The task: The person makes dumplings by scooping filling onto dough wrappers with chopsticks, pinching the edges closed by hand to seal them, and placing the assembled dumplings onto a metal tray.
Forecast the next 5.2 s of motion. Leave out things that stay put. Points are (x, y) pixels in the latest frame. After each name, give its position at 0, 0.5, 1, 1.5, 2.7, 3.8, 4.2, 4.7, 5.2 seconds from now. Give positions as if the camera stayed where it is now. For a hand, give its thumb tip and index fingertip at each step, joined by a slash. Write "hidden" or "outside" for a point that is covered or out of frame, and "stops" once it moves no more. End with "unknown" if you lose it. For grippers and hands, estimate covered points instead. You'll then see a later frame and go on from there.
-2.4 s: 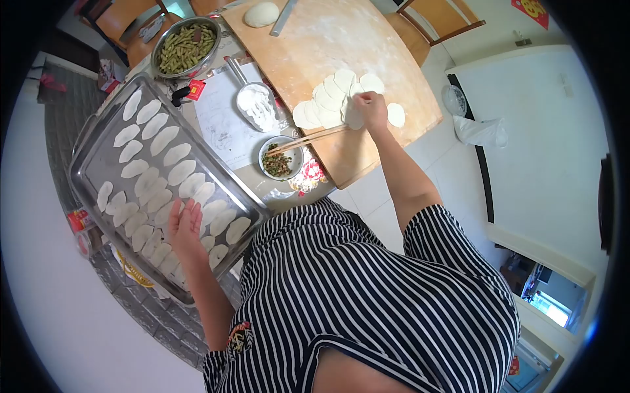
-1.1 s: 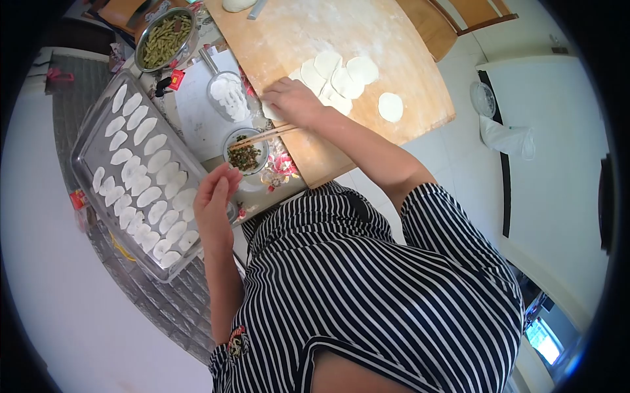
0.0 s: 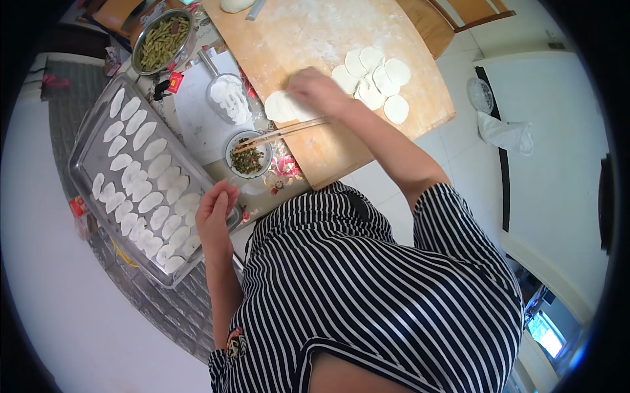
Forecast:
wooden chopsticks: (282, 133) (282, 133) (282, 133) (282, 133) (283, 157) (278, 137) (290, 135) (286, 149) (289, 134)
dumpling wrapper: (278, 106) (276, 108) (275, 109) (199, 186) (209, 210) (217, 214) (221, 196) (233, 174) (215, 183)
left hand: (221, 193)/(224, 182) (220, 202)/(222, 191) (245, 157)/(234, 140) (190, 185)/(194, 170) (202, 211)/(203, 197) (209, 215)/(213, 201) (211, 198)/(215, 186) (215, 178)/(224, 163) (199, 188)/(206, 172)
right hand: (297, 93)/(293, 86) (275, 109)/(270, 109) (275, 103)/(276, 102) (287, 135)/(282, 148) (266, 160)/(269, 163) (278, 126)/(273, 132) (298, 117)/(289, 125) (293, 130)/(283, 138) (291, 118)/(283, 127)

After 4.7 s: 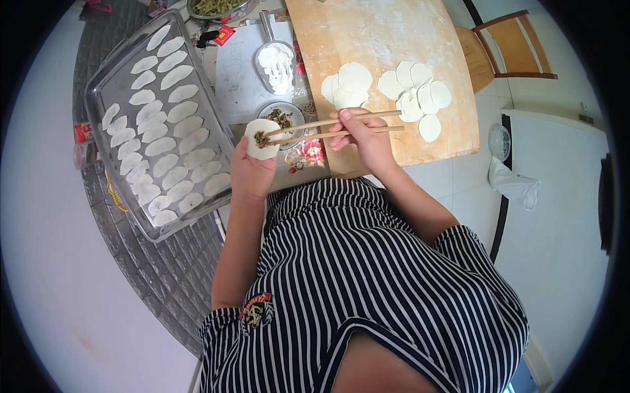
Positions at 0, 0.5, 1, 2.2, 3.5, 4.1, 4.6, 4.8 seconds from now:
wooden chopsticks: (333, 128) (337, 114) (321, 109) stops
dumpling wrapper: (263, 139) (240, 142) (256, 143) (287, 195) hidden (285, 143) (278, 138) (269, 139)
left hand: (244, 137)/(257, 125) (223, 143)/(236, 129) (223, 140)/(248, 123) (318, 201)/(309, 169) (285, 152)/(303, 160) (251, 130)/(281, 118) (271, 139)/(276, 125) (241, 133)/(268, 129)
right hand: (345, 111)/(331, 117) (343, 101)/(332, 107) (318, 136)/(315, 132) (311, 202)/(307, 181) (295, 155)/(261, 142) (276, 155)/(263, 142) (279, 143)/(271, 142) (279, 143)/(271, 144)

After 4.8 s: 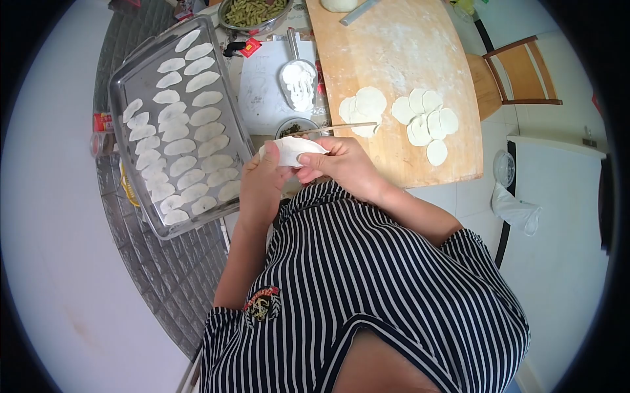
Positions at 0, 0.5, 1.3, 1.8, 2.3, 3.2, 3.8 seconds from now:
wooden chopsticks: (337, 127) (337, 127) (337, 127) (337, 127) (337, 127) (337, 127) (352, 129)
dumpling wrapper: (293, 151) (294, 149) (155, 89) (148, 87) stops
left hand: (270, 143)/(293, 142) (277, 143)/(293, 141) (134, 102)/(151, 90) (212, 127)/(215, 121) (283, 172)/(287, 168) (354, 101)/(351, 98) (379, 95)/(378, 88)
right hand: (303, 155)/(295, 156) (303, 146)/(299, 153) (321, 135)/(313, 136) (365, 175)/(369, 168) (365, 188)/(363, 186) (356, 142)/(349, 144) (353, 127)/(343, 135)

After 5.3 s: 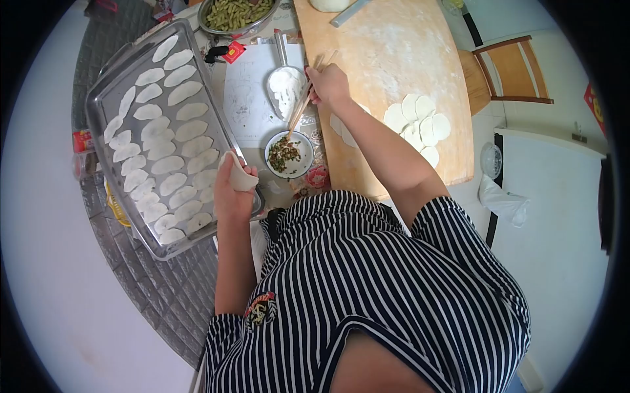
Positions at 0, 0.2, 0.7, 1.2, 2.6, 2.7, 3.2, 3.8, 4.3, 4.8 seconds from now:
wooden chopsticks: (310, 90) (310, 90) (330, 126) (324, 149) (352, 139) (361, 131) (360, 132) (362, 144) stops
dumpling wrapper: (240, 173) (242, 176) (254, 189) (284, 182) (263, 184) (260, 187) (270, 180) (283, 176) (320, 190) (319, 226)
left hand: (227, 158)/(233, 152) (229, 160)/(235, 155) (242, 178)/(252, 175) (270, 174)/(280, 167) (246, 182)/(258, 171) (243, 182)/(256, 172) (250, 175)/(263, 166) (260, 170)/(280, 161) (342, 202)/(332, 176) (347, 234)/(341, 201)
right hand: (310, 69)/(313, 85) (308, 67)/(315, 79) (315, 125)/(317, 134) (317, 155)/(315, 157) (373, 135)/(358, 139) (385, 128)/(370, 129) (367, 150)/(357, 139) (376, 163)/(365, 153) (335, 214)/(331, 207) (352, 234)/(358, 227)

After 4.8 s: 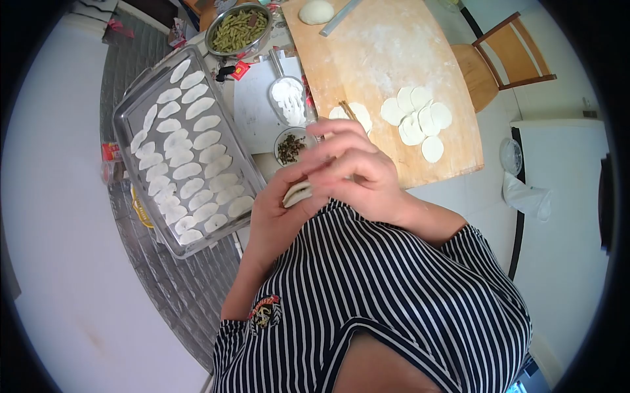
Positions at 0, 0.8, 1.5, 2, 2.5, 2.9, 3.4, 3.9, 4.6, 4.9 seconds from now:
wooden chopsticks: (349, 113) (349, 113) (349, 113) (349, 113) (349, 113) (349, 113) (349, 113) (349, 113) (347, 123) (380, 121)
dumpling wrapper: (297, 194) (289, 182) (270, 174) (259, 169) (259, 168) (260, 169) (261, 173) (151, 100) stops
left hand: (320, 197)/(314, 168) (253, 165)/(287, 161) (212, 193)/(238, 196) (209, 162)/(240, 149) (227, 169)/(242, 157) (232, 170)/(243, 154) (233, 167)/(251, 166) (141, 117)/(149, 113) (323, 124)/(323, 124) (353, 121)/(345, 116)
right hand: (317, 190)/(319, 180) (282, 174)/(258, 152) (222, 197)/(199, 177) (230, 182)/(229, 172) (240, 176)/(242, 177) (240, 172)/(240, 177) (246, 163)/(248, 177) (298, 154)/(298, 163) (364, 149)/(374, 149) (381, 152)/(387, 154)

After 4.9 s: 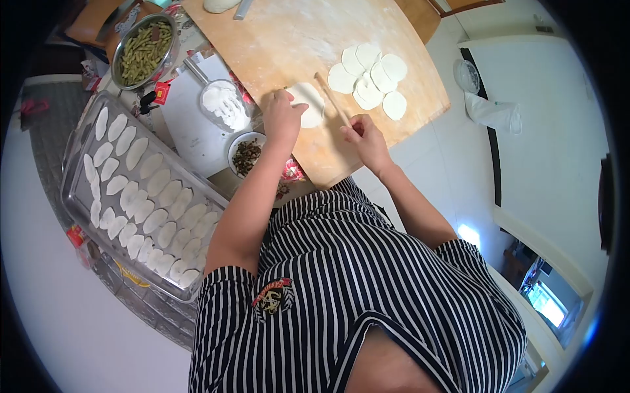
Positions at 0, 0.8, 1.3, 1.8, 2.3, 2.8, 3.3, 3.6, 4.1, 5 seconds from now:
wooden chopsticks: (337, 106) (321, 161) (289, 173) (280, 181) (285, 193) (295, 209) (278, 177) (267, 162) (223, 159) hidden
dumpling wrapper: (306, 104) (178, 180) (237, 201) (246, 190) (244, 186) (245, 187) (234, 195) (227, 188) (229, 190) (201, 244)
left hand: (302, 105)/(291, 102) (179, 176)/(175, 170) (230, 196)/(234, 187) (232, 182)/(244, 173) (228, 177)/(239, 171) (228, 181)/(239, 173) (213, 188)/(225, 178) (202, 186)/(216, 171) (200, 187)/(218, 165) (201, 258)/(184, 225)
right hand: (343, 129)/(350, 128) (323, 157)/(300, 153) (276, 157)/(271, 166) (271, 177)/(264, 171) (278, 192)/(271, 184) (286, 206)/(277, 201) (283, 180)/(268, 175) (278, 167)/(264, 163) (258, 203)/(234, 205) (216, 249)/(214, 240)

